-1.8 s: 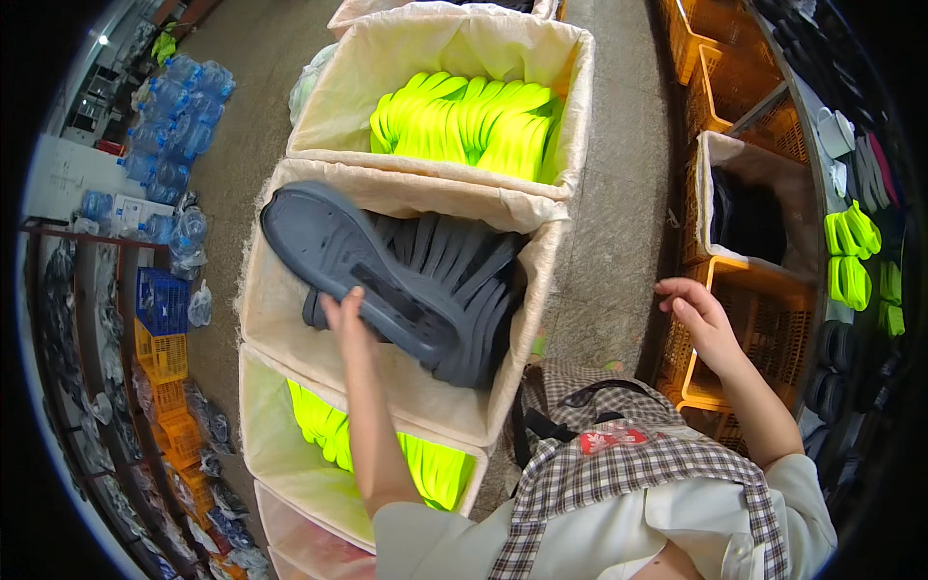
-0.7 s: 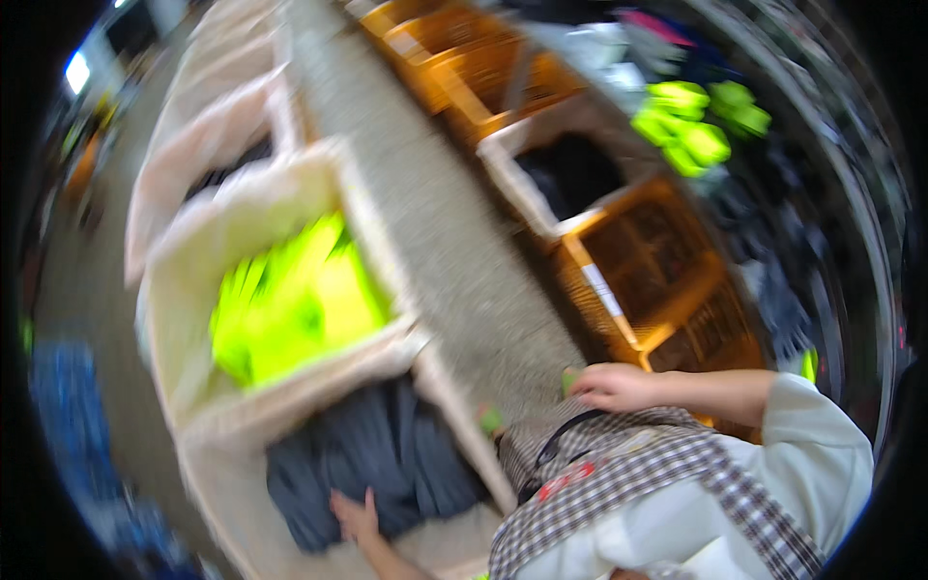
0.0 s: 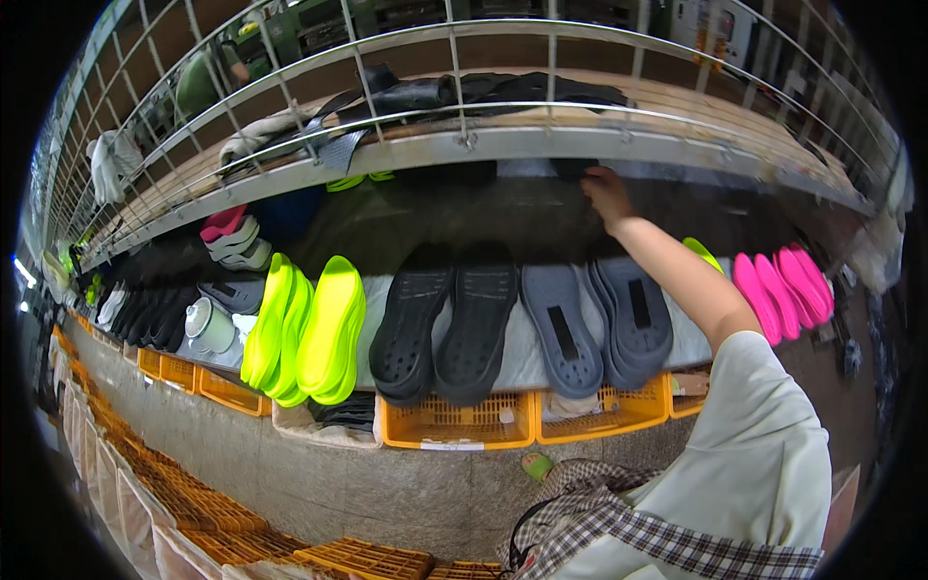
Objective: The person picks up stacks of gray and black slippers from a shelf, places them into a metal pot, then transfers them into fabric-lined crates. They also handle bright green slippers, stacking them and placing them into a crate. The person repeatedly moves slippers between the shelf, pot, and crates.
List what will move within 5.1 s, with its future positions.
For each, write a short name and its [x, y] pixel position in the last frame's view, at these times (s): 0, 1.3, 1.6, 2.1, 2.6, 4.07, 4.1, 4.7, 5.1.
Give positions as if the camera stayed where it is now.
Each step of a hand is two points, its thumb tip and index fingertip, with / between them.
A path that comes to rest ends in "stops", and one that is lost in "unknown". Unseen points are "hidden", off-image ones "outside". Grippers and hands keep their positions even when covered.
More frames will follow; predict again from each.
stack of gray slipper soles: [576, 168] [398, 466] [346, 570] outside outside outside outside outside outside
left hand: [352, 573]/[316, 577] [379, 507]/[367, 476] [342, 576]/[342, 540] outside/[343, 578] outside/[350, 573] outside outside outside/[381, 574] outside/[394, 567]
right hand: [583, 179]/[585, 170] [518, 478]/[499, 422] outside/[431, 566] outside outside [410, 572]/[410, 575] outside [426, 575]/[382, 579] outside/[415, 561]

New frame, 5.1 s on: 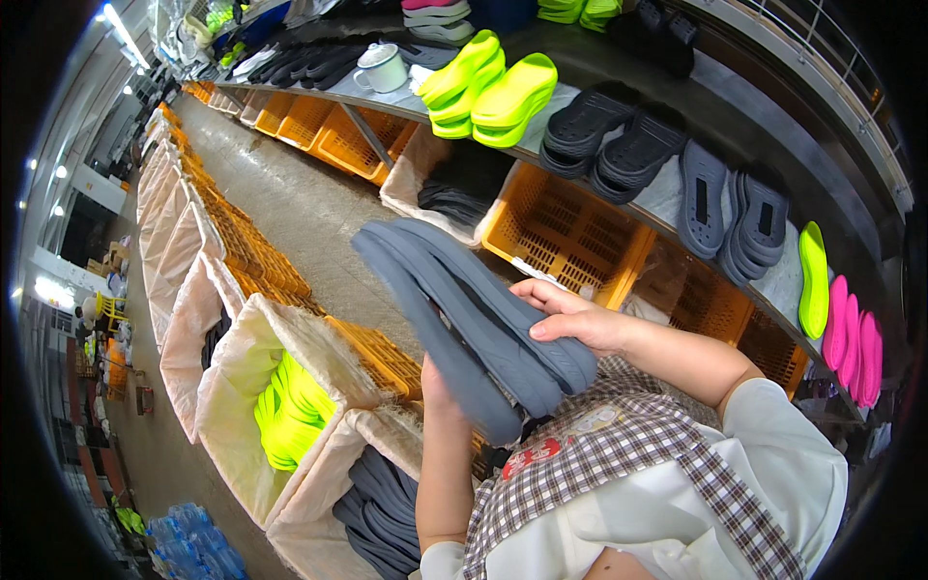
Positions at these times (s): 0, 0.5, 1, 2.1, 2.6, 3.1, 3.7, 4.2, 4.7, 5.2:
stack of gray slipper soles: [471, 322] [486, 334] [488, 310] [372, 443] [363, 330] [325, 275] [242, 216] [220, 172] [187, 155] [168, 126]
stack of gray slipper soles: [755, 228] [755, 228] [756, 235] [418, 387] [397, 319] [346, 269] [263, 214] [233, 177] [204, 153] [180, 125]
left hand: [442, 327]/[467, 304] [464, 309]/[487, 295] [470, 301]/[498, 286] [371, 424]/[387, 400] [348, 332]/[340, 338] [273, 278]/[269, 264] [208, 222]/[234, 224] [199, 183]/[206, 181] [182, 160]/[187, 164] [176, 129]/[182, 130]
right hand: [530, 330]/[502, 297] [589, 311]/[588, 263] [774, 226]/[758, 233] [387, 402]/[398, 361] [361, 293]/[368, 307] [315, 270]/[335, 287] [234, 215]/[250, 228] [209, 179]/[217, 189] [207, 115]/[211, 123] [179, 119]/[183, 113]

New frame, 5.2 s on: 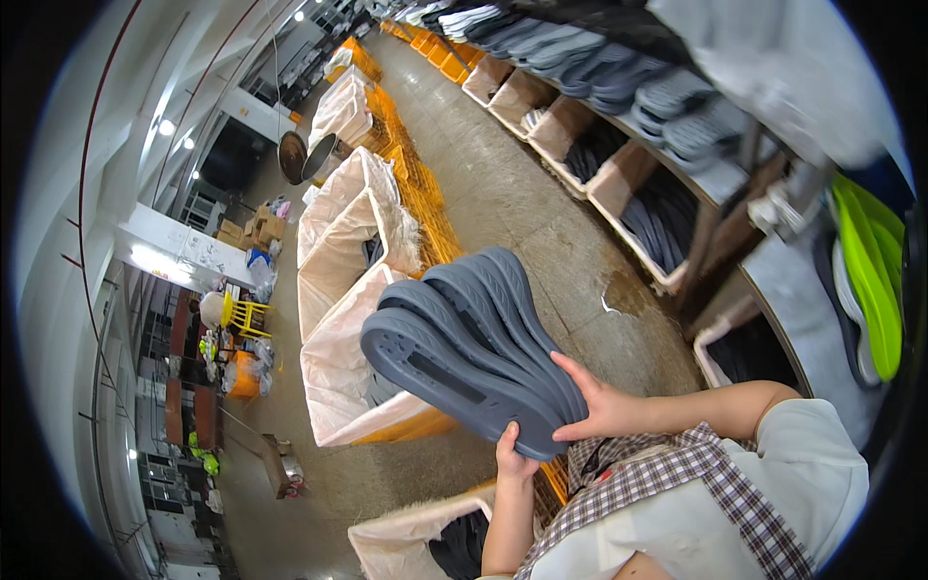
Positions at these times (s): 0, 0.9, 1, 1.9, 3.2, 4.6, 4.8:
stack of gray slipper soles: [450, 370] [319, 190] [311, 180] [327, 167] [310, 155] [419, 272] [524, 251]
stack of gray slipper soles: [496, 326] [329, 185] [317, 177] [334, 166] [320, 156] [405, 279] [498, 277]
left hand: [514, 425]/[526, 395] [330, 200]/[322, 207] [322, 191]/[310, 198] [325, 179]/[316, 176] [303, 164]/[303, 157] [430, 237]/[441, 252] [516, 219]/[511, 242]
right hand: [559, 438]/[556, 354] [448, 153]/[450, 150] [439, 144]/[441, 142] [413, 123]/[417, 123] [412, 125]/[416, 124] [401, 183]/[400, 191] [421, 207]/[423, 216]

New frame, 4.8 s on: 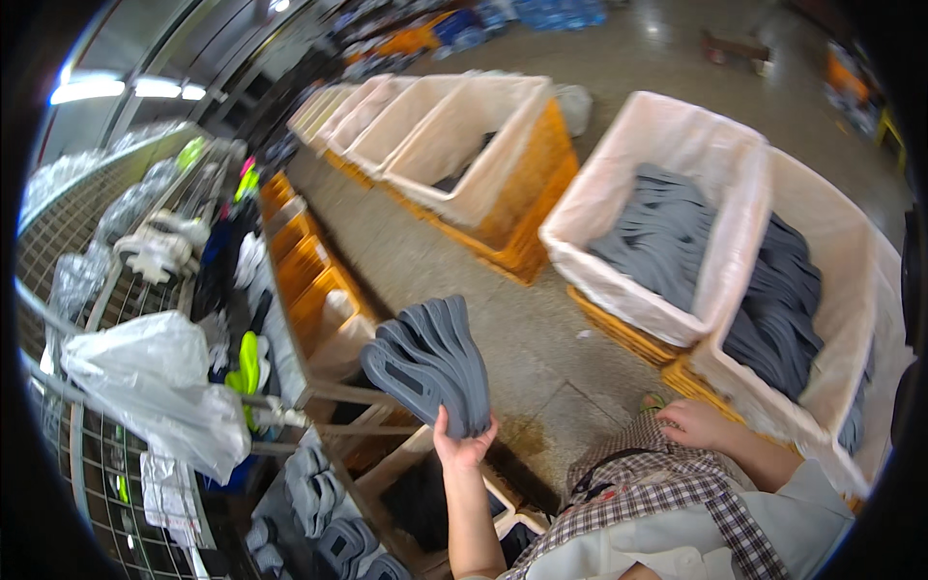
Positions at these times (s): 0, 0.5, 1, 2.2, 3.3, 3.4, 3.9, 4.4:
stack of gray slipper soles: [418, 374] [344, 356] [305, 286] [274, 183] [282, 135] [288, 128] [326, 100] [347, 106]
stack of gray slipper soles: [451, 352] [359, 340] [314, 274] [280, 178] [288, 132] [293, 125] [329, 103] [344, 114]
left hand: [440, 409]/[468, 396] [359, 376]/[373, 356] [311, 299]/[324, 283] [275, 189]/[282, 183] [281, 141]/[284, 142] [285, 135]/[286, 136] [320, 108]/[321, 101] [340, 116]/[342, 112]
right hand: [666, 433]/[661, 420] [530, 303]/[526, 299] [385, 250]/[382, 251] [310, 180]/[311, 181] [304, 141]/[306, 136] [306, 139]/[310, 131] [314, 136]/[318, 129] [315, 135]/[317, 132]

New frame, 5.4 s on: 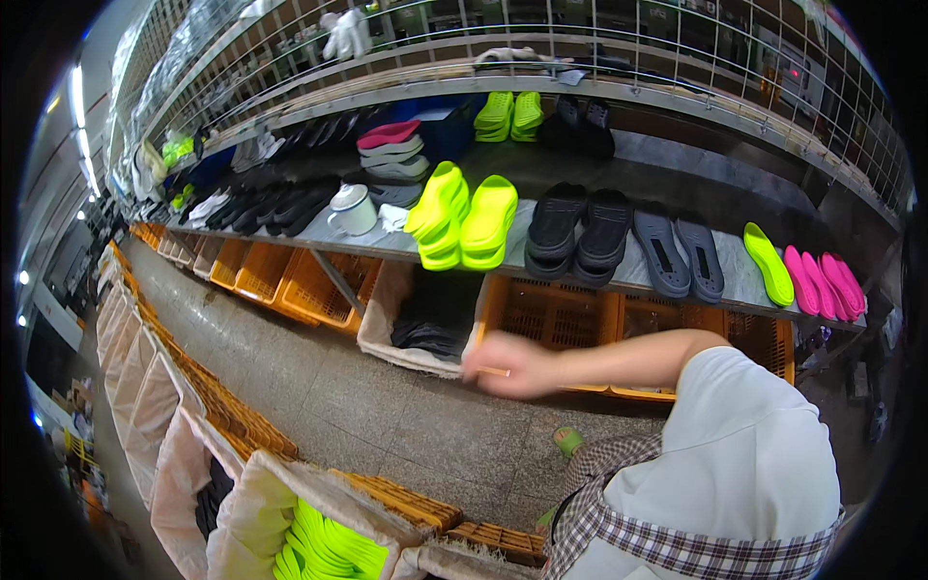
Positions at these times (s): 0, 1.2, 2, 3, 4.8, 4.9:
stack of black slipper soles: [596, 130] hidden [533, 279] [394, 390] [428, 398] [429, 390]
left hand: outside [505, 468]/[475, 455] [523, 416]/[475, 374] [412, 412]/[415, 388] [412, 419]/[406, 398] [409, 427]/[421, 402]
right hand: [490, 381]/[476, 376] [638, 143]/[628, 146] [664, 292]/[622, 267] [503, 433]/[465, 364] [483, 375]/[450, 357] [485, 361]/[457, 367]

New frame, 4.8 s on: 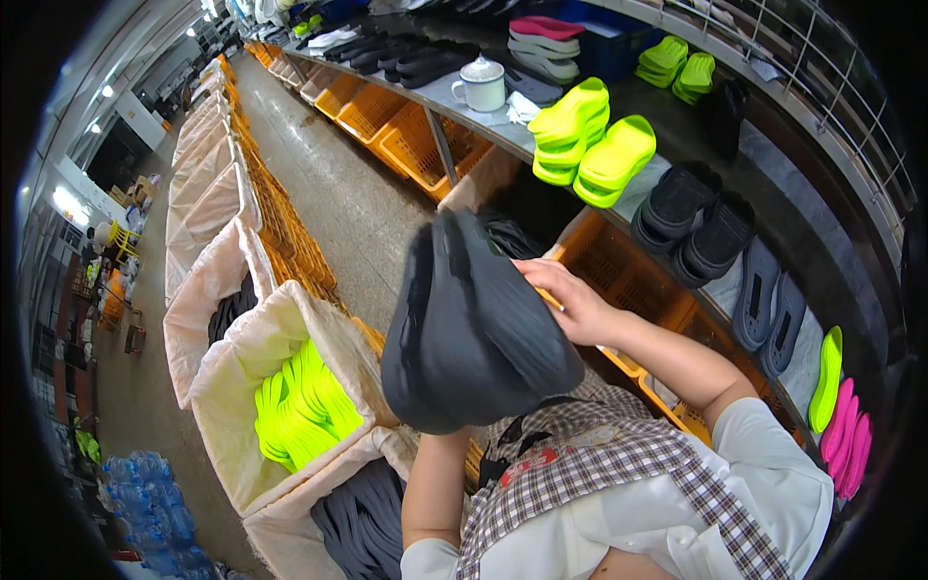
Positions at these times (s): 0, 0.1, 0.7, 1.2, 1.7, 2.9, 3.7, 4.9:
stack of black slipper soles: [471, 326] [473, 320] [477, 337] [477, 347] [448, 351] [453, 381] [466, 351] [364, 277]
stack of black slipper soles: [715, 239] [715, 239] [715, 239] [715, 239] [714, 242] [507, 349] [473, 325] [371, 264]
left hand: [449, 319]/[454, 294] [442, 326]/[467, 305] [453, 342]/[475, 322] [459, 347]/[483, 330] [454, 354]/[477, 336] [451, 369]/[476, 352] [420, 357]/[353, 361] [329, 322]/[334, 318]
right hand: [539, 311]/[516, 279] [548, 301]/[518, 291] [531, 354]/[521, 299] [540, 326]/[515, 307] [729, 247]/[740, 257] [520, 331]/[508, 319] [460, 318]/[457, 332] [388, 207]/[388, 221]

